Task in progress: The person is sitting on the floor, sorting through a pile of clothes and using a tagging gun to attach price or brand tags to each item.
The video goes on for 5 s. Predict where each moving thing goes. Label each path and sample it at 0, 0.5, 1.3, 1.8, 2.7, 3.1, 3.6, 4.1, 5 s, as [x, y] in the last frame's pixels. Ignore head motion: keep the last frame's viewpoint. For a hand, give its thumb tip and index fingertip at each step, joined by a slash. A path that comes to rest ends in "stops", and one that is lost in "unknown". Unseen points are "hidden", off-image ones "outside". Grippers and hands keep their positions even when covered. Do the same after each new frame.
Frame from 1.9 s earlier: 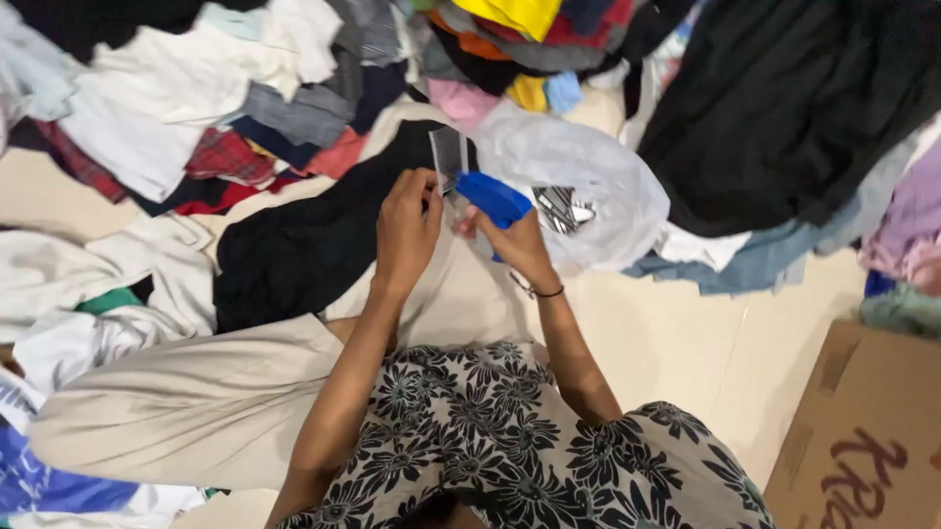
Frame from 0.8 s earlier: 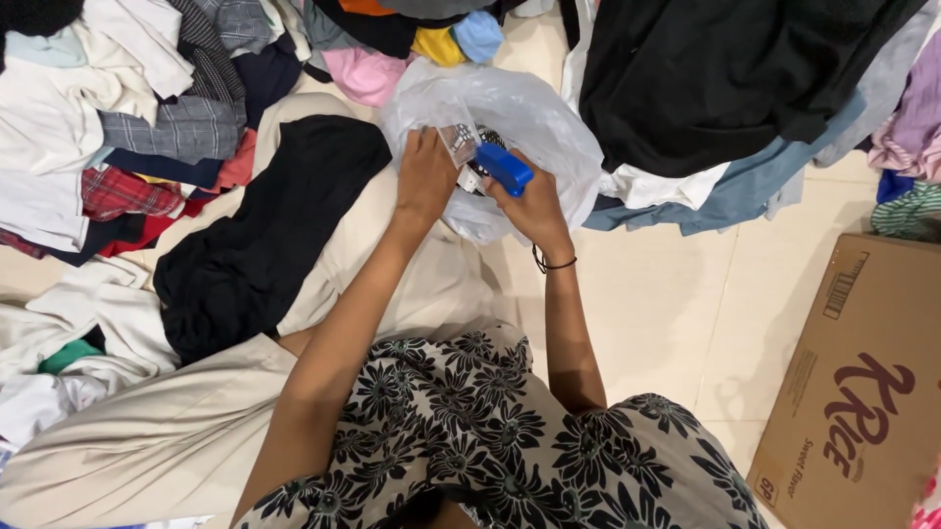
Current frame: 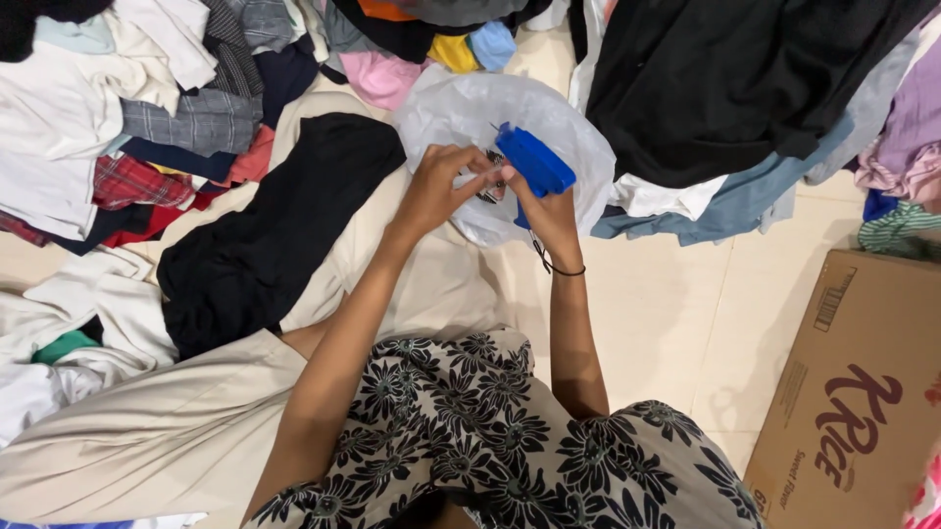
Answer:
blue tagging gun: [534, 163] [463, 181] [323, 230] [330, 216] [324, 217] [326, 215] [328, 212] [328, 210] [295, 246]
black-and-white striped tag: [490, 182] [400, 172] [265, 256] [281, 239] [294, 246] [291, 241] [292, 240] [292, 235] [271, 277]
left hand: [489, 180]/[486, 174] [396, 166]/[398, 157] [260, 234]/[258, 230] [251, 238]/[252, 230] [140, 249]/[124, 246] [223, 251]/[221, 254] [227, 247]/[221, 245] [157, 242]/[142, 228] [113, 275]/[99, 257]
right hand: [497, 169]/[502, 158] [420, 186]/[437, 164] [288, 247]/[302, 245] [311, 234]/[317, 215] [308, 235]/[297, 215] [310, 232]/[299, 213] [312, 228]/[300, 211] [316, 225]/[303, 212] [290, 266]/[254, 240]

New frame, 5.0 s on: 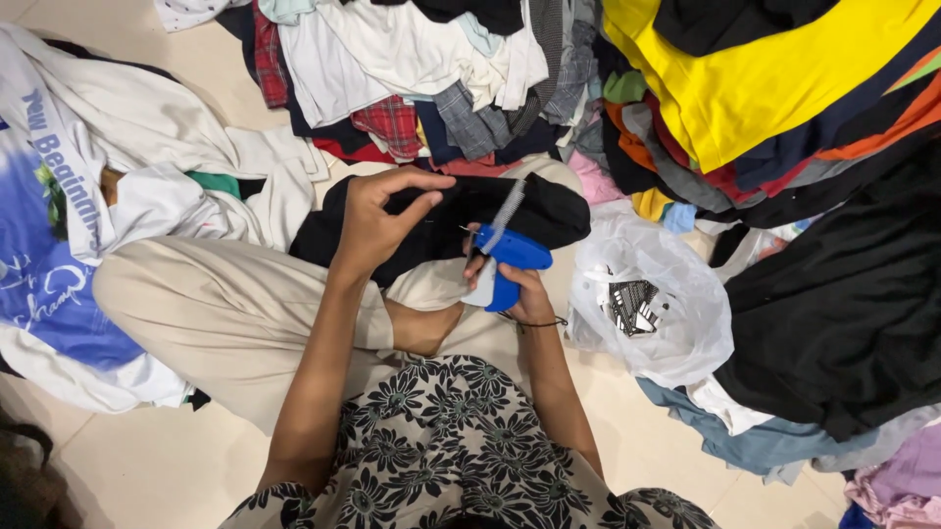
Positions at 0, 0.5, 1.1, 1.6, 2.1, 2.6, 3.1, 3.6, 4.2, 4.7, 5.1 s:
blue tagging gun: [510, 253] [503, 253] [499, 247] [501, 242] [495, 240] [509, 227] [501, 226] stops
black-and-white striped tag: [473, 262] [462, 260] [448, 252] [452, 247] [452, 240] [468, 237] [460, 238] [462, 234] [459, 236] stops
left hand: [441, 196]/[453, 181] [426, 210]/[439, 197] [441, 231]/[451, 224] [444, 225]/[452, 215] [448, 225]/[449, 216] [428, 181]/[434, 171] [440, 194]/[441, 177] [438, 201]/[443, 185] stops
right hand: [504, 265]/[476, 227] [488, 262]/[476, 238] [479, 257]/[476, 242] [476, 250]/[474, 238] [476, 247]/[466, 234] [500, 234]/[483, 195] [493, 239]/[473, 189] [493, 235]/[474, 187] [489, 231]/[466, 193] stops

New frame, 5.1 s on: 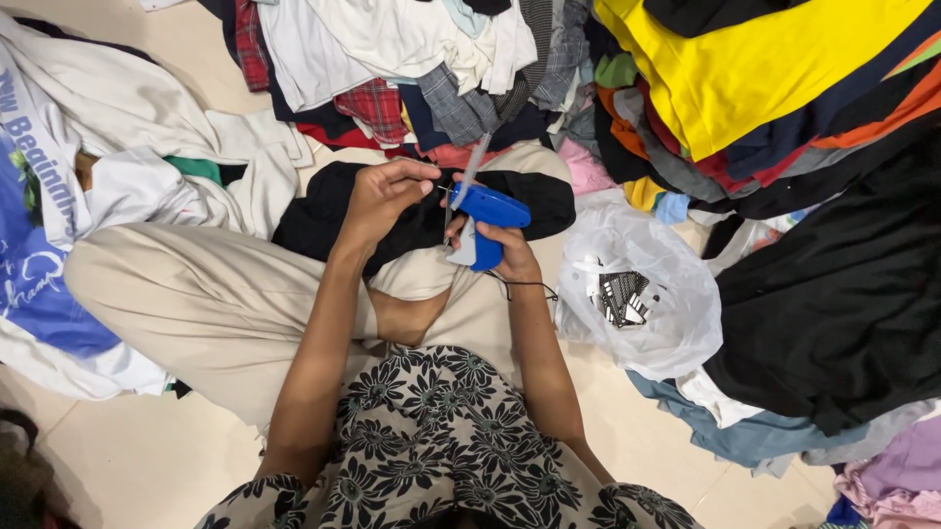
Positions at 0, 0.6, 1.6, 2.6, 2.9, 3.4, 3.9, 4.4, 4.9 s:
blue tagging gun: [490, 212] [478, 213] [471, 212] [470, 213] [468, 212] [468, 213] [465, 215] [459, 213] [457, 213]
black-and-white striped tag: [447, 223] [439, 221] [432, 219] [428, 217] [428, 216] [428, 217] [424, 210] [414, 193] [412, 192]
left hand: [432, 188]/[438, 172] [424, 191]/[441, 185] [420, 193]/[419, 184] [423, 192]/[417, 182] [420, 192]/[418, 183] [417, 190]/[419, 184] [414, 194]/[420, 188] [408, 193]/[410, 181] [402, 191]/[407, 193]
right hand: [480, 223]/[460, 175] [463, 222]/[446, 208] [444, 225]/[444, 194] [430, 221]/[431, 196] [434, 225]/[437, 197] [438, 224]/[436, 197] [439, 226]/[434, 194] [432, 215]/[437, 205] [430, 215]/[435, 208]

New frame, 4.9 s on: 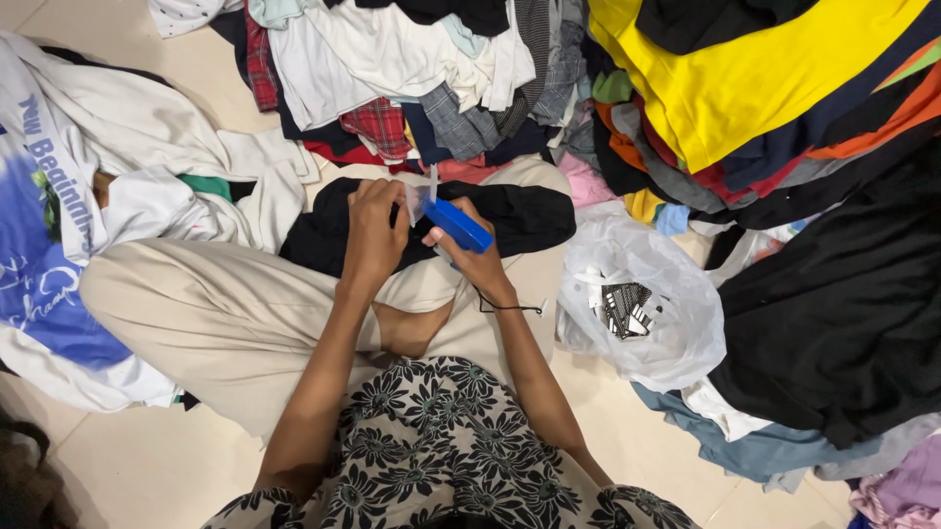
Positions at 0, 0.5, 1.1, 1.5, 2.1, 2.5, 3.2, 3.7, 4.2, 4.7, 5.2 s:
black-and-white striped tag: [415, 206] [416, 206] [425, 206] [417, 202] [419, 200] [418, 201] [412, 199] [409, 194] stops
left hand: [405, 205]/[410, 206] [406, 208]/[409, 208] [416, 202]/[423, 193] [423, 200]/[422, 194] [422, 201]/[425, 202] [421, 201]/[427, 201] [411, 205]/[415, 208] [406, 203]/[410, 186] [404, 198]/[405, 189] [395, 193]/[399, 186] [390, 183]/[392, 178]
right hand: [431, 228]/[436, 221] [430, 228]/[435, 221] [431, 220]/[433, 217] [429, 219]/[433, 226] [431, 220]/[435, 240] [429, 218]/[435, 240] [425, 217]/[436, 241] [426, 218]/[429, 240] [426, 224]/[427, 246] [429, 228]/[428, 247] [431, 242]/[433, 254]

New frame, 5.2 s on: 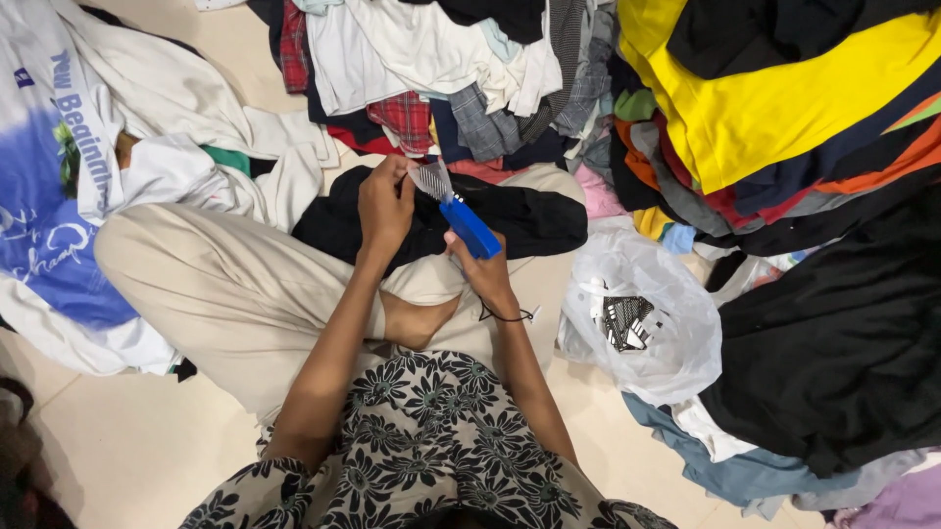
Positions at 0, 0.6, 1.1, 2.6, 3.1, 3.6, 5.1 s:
blue tagging gun: [469, 228] [518, 200] [544, 187] [571, 180] [545, 170] [443, 123] outside
black top: [431, 220] [438, 218] [446, 215] [433, 212] [409, 213] [310, 251] outside
left hand: [412, 173]/[415, 168] [404, 169]/[409, 161] [402, 182]/[410, 163] [320, 184]/[333, 176] [293, 186]/[295, 186] [178, 262]/[189, 265] outside
right hand: [448, 235]/[448, 247] [491, 205]/[490, 206] [537, 210]/[547, 188] [548, 191]/[555, 183] [522, 165]/[539, 151] [405, 114]/[434, 117] outside

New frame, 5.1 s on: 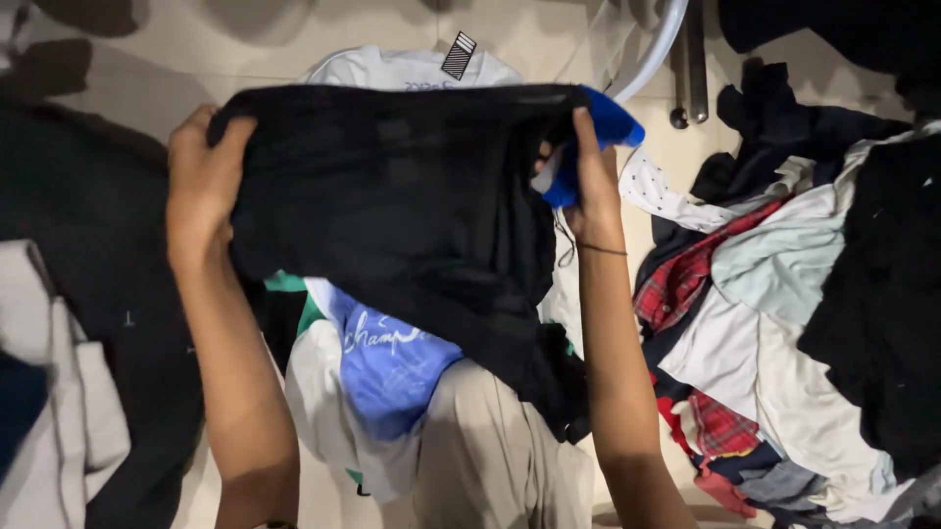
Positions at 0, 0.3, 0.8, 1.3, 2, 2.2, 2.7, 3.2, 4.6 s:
blue tagging gun: [603, 129] [580, 77] [562, 164] [554, 336] [550, 306] [520, 326] [545, 306] [529, 293] [726, 478]
black top: [419, 213] [429, 192] [423, 198] [425, 210] [400, 239] [400, 238] [402, 249] stops
left hand: [243, 122]/[250, 132] [297, 85]/[270, 80] [396, 223]/[357, 200] [446, 297]/[428, 268] [373, 344]/[351, 306] [398, 355]/[393, 323] [344, 357]/[323, 321] [415, 347]/[384, 309] [658, 448]/[666, 414]
right hand: [582, 113]/[559, 121] [539, 78]/[549, 96] [528, 171]/[548, 166] [504, 365]/[539, 334] [501, 324]/[520, 312] [471, 345]/[486, 325] [515, 324]/[515, 305] [503, 303]/[511, 278] [691, 466]/[717, 458]

